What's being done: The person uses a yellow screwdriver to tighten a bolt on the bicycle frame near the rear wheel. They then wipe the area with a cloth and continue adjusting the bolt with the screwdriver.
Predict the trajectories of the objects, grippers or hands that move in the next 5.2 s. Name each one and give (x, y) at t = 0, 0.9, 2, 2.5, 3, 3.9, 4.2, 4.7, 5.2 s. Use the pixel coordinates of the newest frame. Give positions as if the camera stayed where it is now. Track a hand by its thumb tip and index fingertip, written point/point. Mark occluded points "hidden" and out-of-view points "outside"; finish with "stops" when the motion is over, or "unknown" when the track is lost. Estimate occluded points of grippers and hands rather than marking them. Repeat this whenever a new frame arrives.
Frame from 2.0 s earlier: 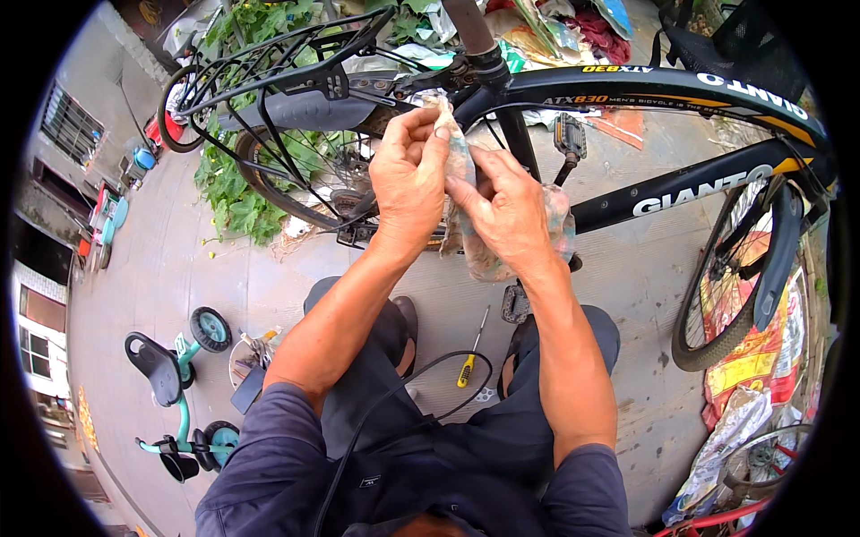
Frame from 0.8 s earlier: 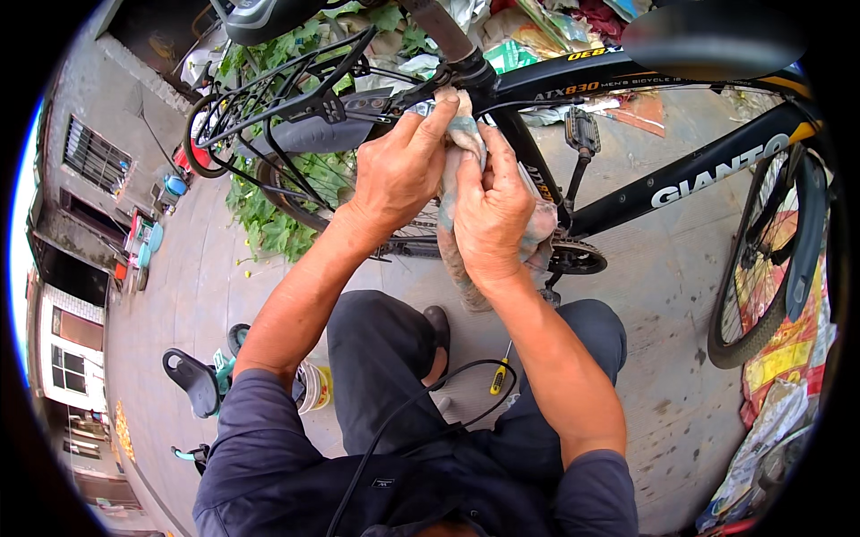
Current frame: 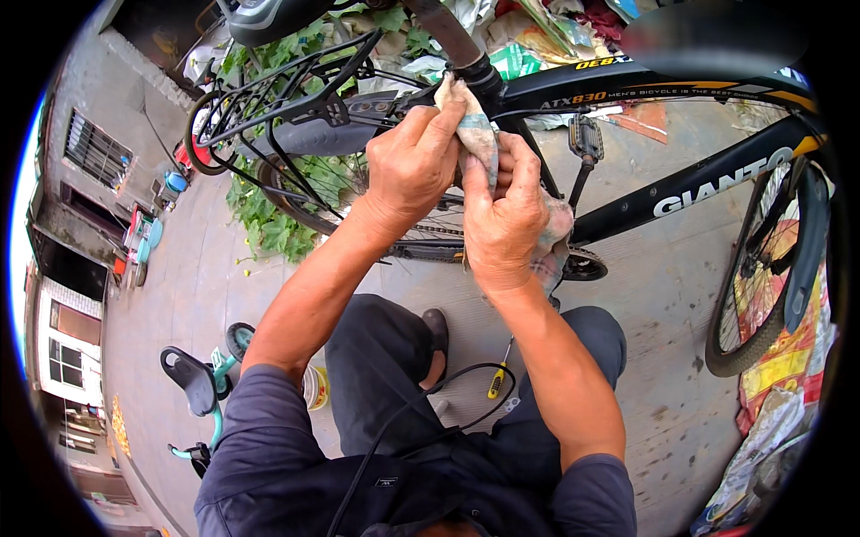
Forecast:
stained patterned cloth: (478, 145) (476, 199) (487, 208) (497, 218) (458, 225) (463, 221) (476, 229) stops
left hand: (446, 129)/(459, 101) (481, 149)/(452, 92) (444, 149)/(440, 107) (450, 101)/(430, 76) (455, 100)/(438, 72) (459, 94)/(445, 63) (452, 96)/(441, 59) stops
right hand: (469, 163)/(498, 139) (486, 165)/(492, 149) (496, 159)/(501, 161) (512, 128)/(520, 102) (457, 135)/(458, 107) (484, 164)/(484, 140) (489, 139)/(477, 99) (489, 140)/(472, 91) (486, 141)/(465, 93)

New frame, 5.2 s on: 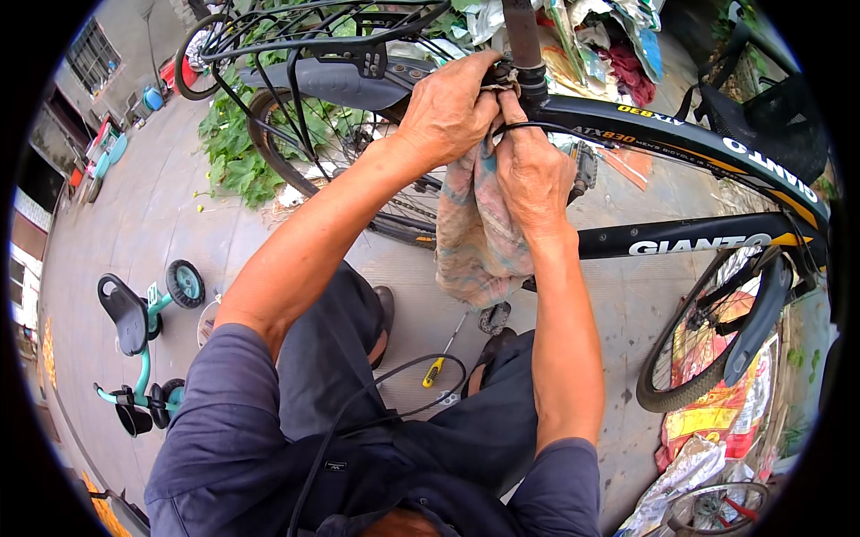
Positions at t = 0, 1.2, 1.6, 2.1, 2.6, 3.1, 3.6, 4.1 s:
stained patterned cloth: (477, 222) (480, 233) (457, 178) (455, 188) (454, 194) (460, 196) (459, 188) (460, 215)
left hand: (490, 92)/(493, 56) (470, 141)/(465, 135) (413, 55)/(409, 55) (472, 66)/(470, 58) (488, 92)/(479, 72) (473, 86)/(476, 70) (449, 87)/(452, 71) (443, 136)/(443, 123)
right hand: (507, 141)/(507, 91) (500, 159)/(506, 152) (509, 168)/(511, 164) (508, 172)/(507, 170) (500, 175)/(498, 176) (506, 178)/(504, 179) (518, 178)/(515, 179) (506, 185)/(505, 187)

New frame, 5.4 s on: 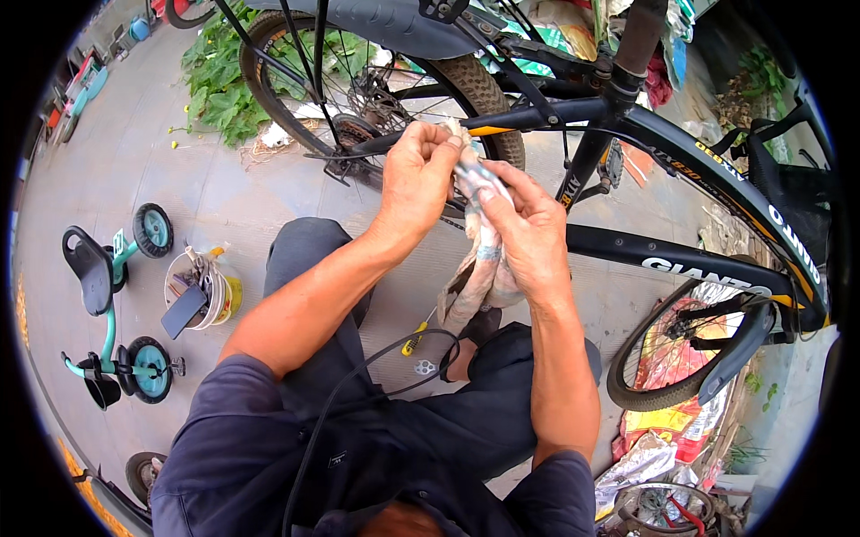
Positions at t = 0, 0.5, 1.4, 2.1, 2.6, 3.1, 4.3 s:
stained patterned cloth: (481, 242) (478, 203) (507, 226) (510, 213) (493, 215) (497, 223) (504, 227)
black bicycle cable: (571, 128) (571, 128) (583, 124) (575, 180) (573, 173) (570, 172) (576, 134)
left hand: (457, 141)/(454, 145) (477, 148)/(478, 135) (508, 157)/(514, 140) (515, 150)/(534, 134) (499, 143)/(546, 134) (486, 145)/(517, 131) (508, 146)/(512, 129)
right hand: (482, 195)/(487, 167) (483, 194)/(496, 156) (594, 118)/(582, 127) (588, 183)/(577, 176) (579, 179)/(572, 173) (575, 175)/(567, 169) (528, 172)/(537, 158)

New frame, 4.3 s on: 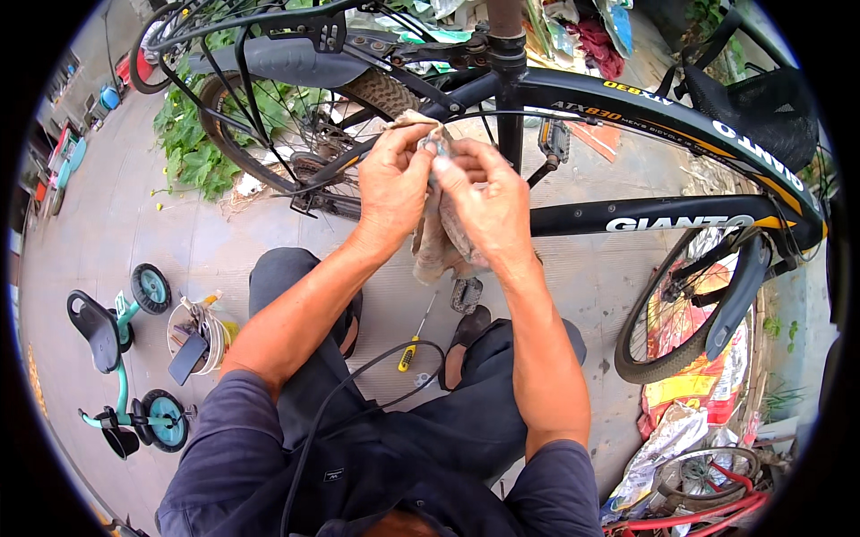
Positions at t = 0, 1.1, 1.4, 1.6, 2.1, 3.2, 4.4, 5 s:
stained patterned cloth: (441, 222) (422, 211) (403, 247) (414, 223) (382, 246) (379, 362) hidden hidden
left hand: (429, 146)/(431, 130) (420, 155)/(413, 120) (418, 157)/(412, 124) (417, 161)/(411, 128) (396, 153)/(394, 134) (307, 149)/(311, 149) (304, 229)/(298, 235) (386, 257)/(379, 265)
right hand: (445, 164)/(459, 149) (478, 126)/(470, 128) (437, 151)/(437, 149) (478, 130)/(471, 132) (400, 198)/(393, 212) (358, 412)/(368, 415) (301, 385)/(305, 388) (307, 386)/(312, 390)

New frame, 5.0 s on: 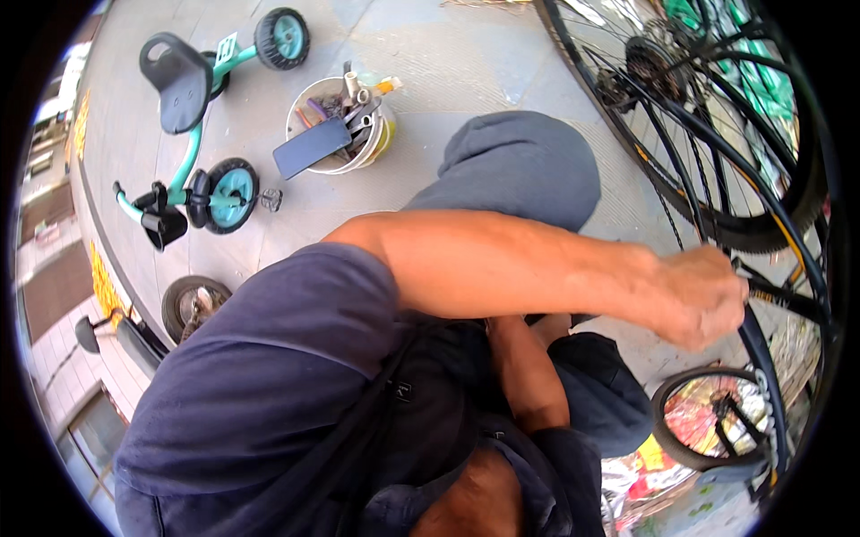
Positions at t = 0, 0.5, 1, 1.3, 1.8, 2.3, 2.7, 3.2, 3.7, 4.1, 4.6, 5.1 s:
yellow screwdriver: (567, 268) (567, 268) (567, 268) (571, 236) (583, 236) (584, 243) (641, 273) (658, 312) (720, 303) (732, 345) (769, 381) (769, 369)
left hand: (716, 322)/(705, 315) (717, 268)/(707, 258) (736, 175)/(726, 162) (758, 157)/(745, 149) (729, 162)/(726, 156) (720, 181)/(720, 178) (736, 179)/(728, 169) (743, 241)/(713, 247) (782, 168)/(774, 206) (797, 183)/(777, 232) (790, 194)/(769, 223) (792, 188)/(771, 214)
right hand: (456, 249)/(452, 250) (434, 235)/(432, 238) (546, 232)/(544, 242) (534, 231)/(532, 240) (575, 223)/(558, 230) (584, 234)/(578, 239) (644, 274)/(639, 274) (657, 336)/(667, 311) (681, 372)/(729, 392) (698, 406)/(723, 432) (743, 428)/(755, 456) (743, 414)/(759, 450)

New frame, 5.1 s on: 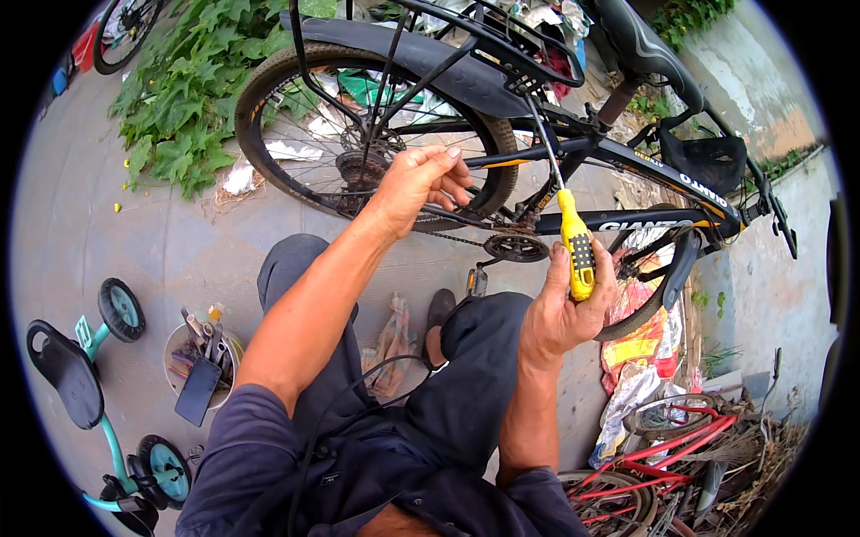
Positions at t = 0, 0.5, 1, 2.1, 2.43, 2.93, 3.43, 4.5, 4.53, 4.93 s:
yellow screwdriver: (570, 217) (568, 221) (571, 217) (569, 221) (565, 220) (561, 218) (547, 222) (518, 228) (522, 228) (548, 220)
left hand: (455, 149)/(462, 173) (481, 90)/(474, 76) (520, 99)/(521, 80) (521, 93)/(514, 82) stops
right hand: (559, 253)/(596, 242) (556, 260)/(596, 250) (564, 260)/(600, 250) (573, 262)/(592, 254) (574, 263)/(583, 242) (550, 259)/(583, 237) (531, 267)/(568, 246) (500, 264)/(530, 242) (513, 265)/(537, 242) (577, 269)/(567, 238)

